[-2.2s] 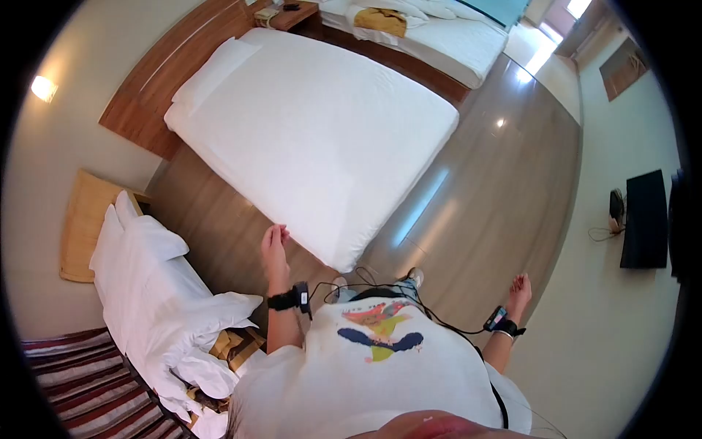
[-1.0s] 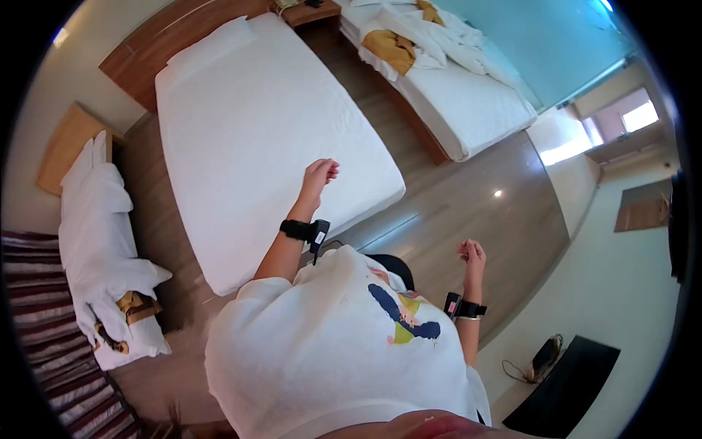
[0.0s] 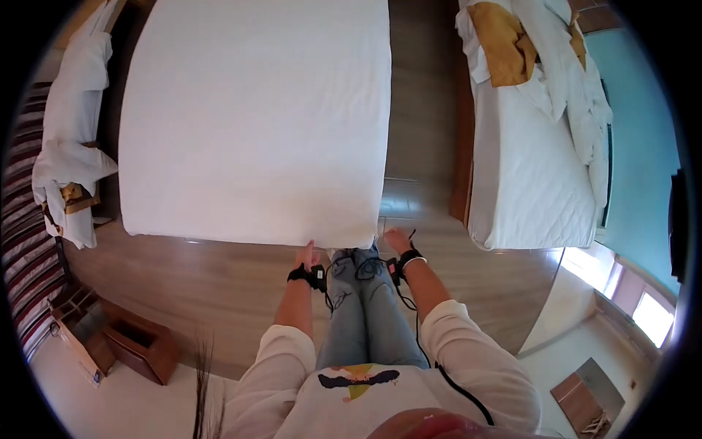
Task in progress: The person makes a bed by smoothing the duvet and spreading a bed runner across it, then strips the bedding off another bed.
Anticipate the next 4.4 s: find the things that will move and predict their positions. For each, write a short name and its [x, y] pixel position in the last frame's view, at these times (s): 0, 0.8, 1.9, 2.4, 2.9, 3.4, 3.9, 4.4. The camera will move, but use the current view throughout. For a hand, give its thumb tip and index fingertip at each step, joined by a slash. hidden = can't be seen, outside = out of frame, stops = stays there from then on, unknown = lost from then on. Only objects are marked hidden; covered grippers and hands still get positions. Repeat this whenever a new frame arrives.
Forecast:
left hand: [312, 238]/[316, 246] [326, 276]/[331, 281] outside outside [85, 417]/[85, 414] [63, 371]/[63, 369] [27, 293]/[28, 291] [28, 247]/[30, 247]
right hand: [383, 231]/[386, 233] [386, 243]/[387, 246] outside unknown

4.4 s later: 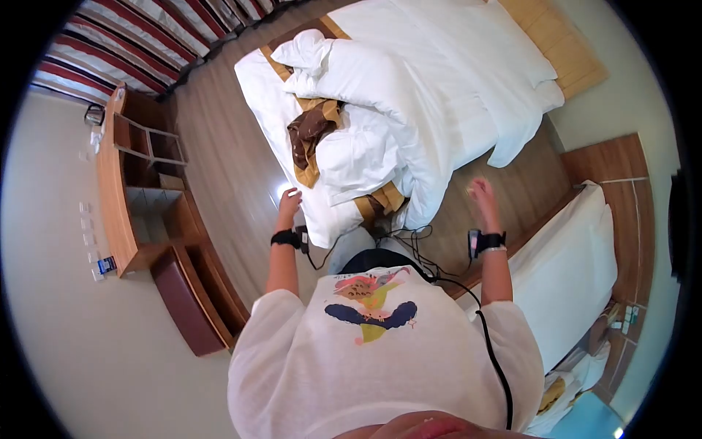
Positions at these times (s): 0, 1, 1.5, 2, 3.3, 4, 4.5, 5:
white duvet: [367, 121] [362, 115] [378, 111] [521, 247] [505, 302] [482, 295] [468, 297] [463, 299]
left hand: [300, 191]/[295, 188] [330, 141]/[322, 149] [384, 96]/[383, 95] [512, 246]/[526, 226] [508, 258]/[506, 257] [464, 225]/[461, 223] [444, 207]/[450, 196] [449, 213]/[449, 200]
right hand: [472, 182]/[472, 179] [408, 128]/[413, 122] [446, 124]/[446, 116] [561, 375]/[567, 377] [465, 366]/[467, 366] [393, 357]/[396, 357] [362, 336]/[365, 333] [350, 334]/[355, 331]

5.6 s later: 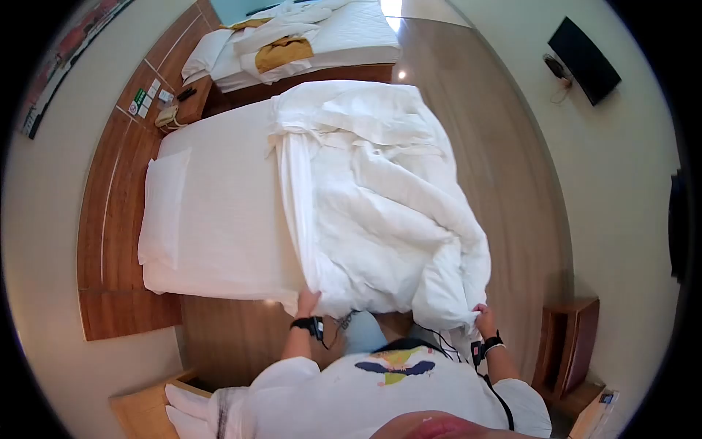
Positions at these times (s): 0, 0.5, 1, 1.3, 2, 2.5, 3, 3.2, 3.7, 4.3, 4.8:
white duvet: [378, 209] [399, 215] [389, 205] [397, 194] [381, 219] [371, 221] [401, 241] [428, 228] [428, 228] [428, 228] [418, 230]
left hand: [320, 286]/[310, 278] [327, 231]/[318, 222] [317, 255]/[308, 249] [288, 277]/[278, 276] [363, 264]/[314, 273] [356, 318]/[351, 323] [444, 295]/[442, 308] [449, 271]/[448, 271] [501, 264]/[495, 263] [452, 213]/[450, 211] [465, 206]/[454, 204]
right hand: [481, 313]/[476, 309] [500, 269]/[497, 268] [489, 195]/[485, 195] [502, 95]/[498, 94] [370, 147]/[364, 154] [367, 130]/[363, 132] [402, 159]/[404, 161] [375, 143]/[376, 148] [329, 153]/[331, 157] [332, 151]/[335, 149] [350, 161]/[351, 158]

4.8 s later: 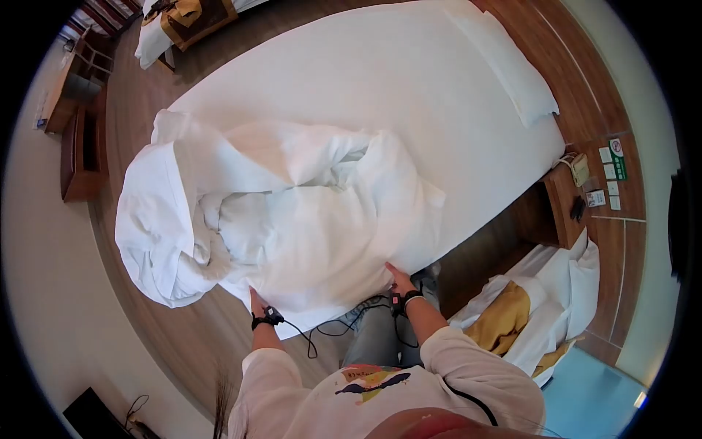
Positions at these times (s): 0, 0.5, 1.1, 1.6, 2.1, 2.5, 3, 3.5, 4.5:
white duvet: [285, 214] [278, 212] [350, 173] [355, 185] [408, 147] [403, 175] stops
left hand: [250, 284]/[262, 281] [270, 278]/[276, 282] [382, 223]/[379, 223] [346, 309]/[335, 305] [302, 280]/[298, 280] [295, 268]/[296, 267] [263, 333]/[266, 327] [270, 363]/[271, 357] [147, 285]/[151, 280]
right hand: [388, 262]/[388, 266] [400, 171]/[397, 165] [454, 186]/[457, 189] [416, 226]/[415, 232] [522, 147]/[518, 143] [483, 202]/[479, 200] [413, 211]/[408, 215] [367, 209]/[366, 212] [351, 247]/[352, 248]

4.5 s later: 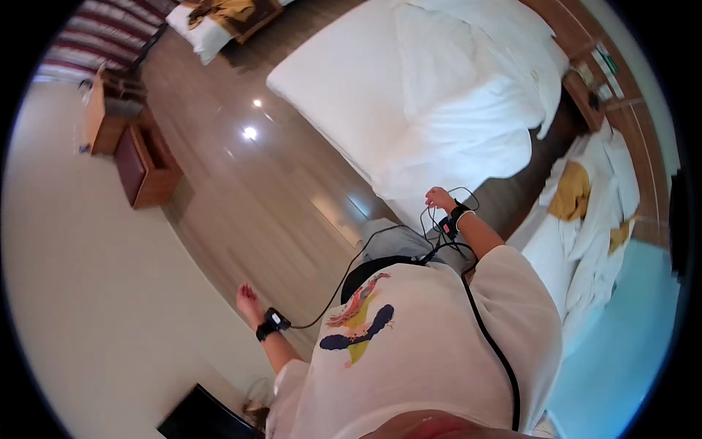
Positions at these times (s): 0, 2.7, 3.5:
white duvet: [466, 99] [485, 92] [438, 139]
left hand: [241, 286]/[243, 281] outside [274, 54]/[277, 58]
right hand: [426, 193]/[426, 194] [606, 255]/[603, 253] [368, 239]/[364, 238]

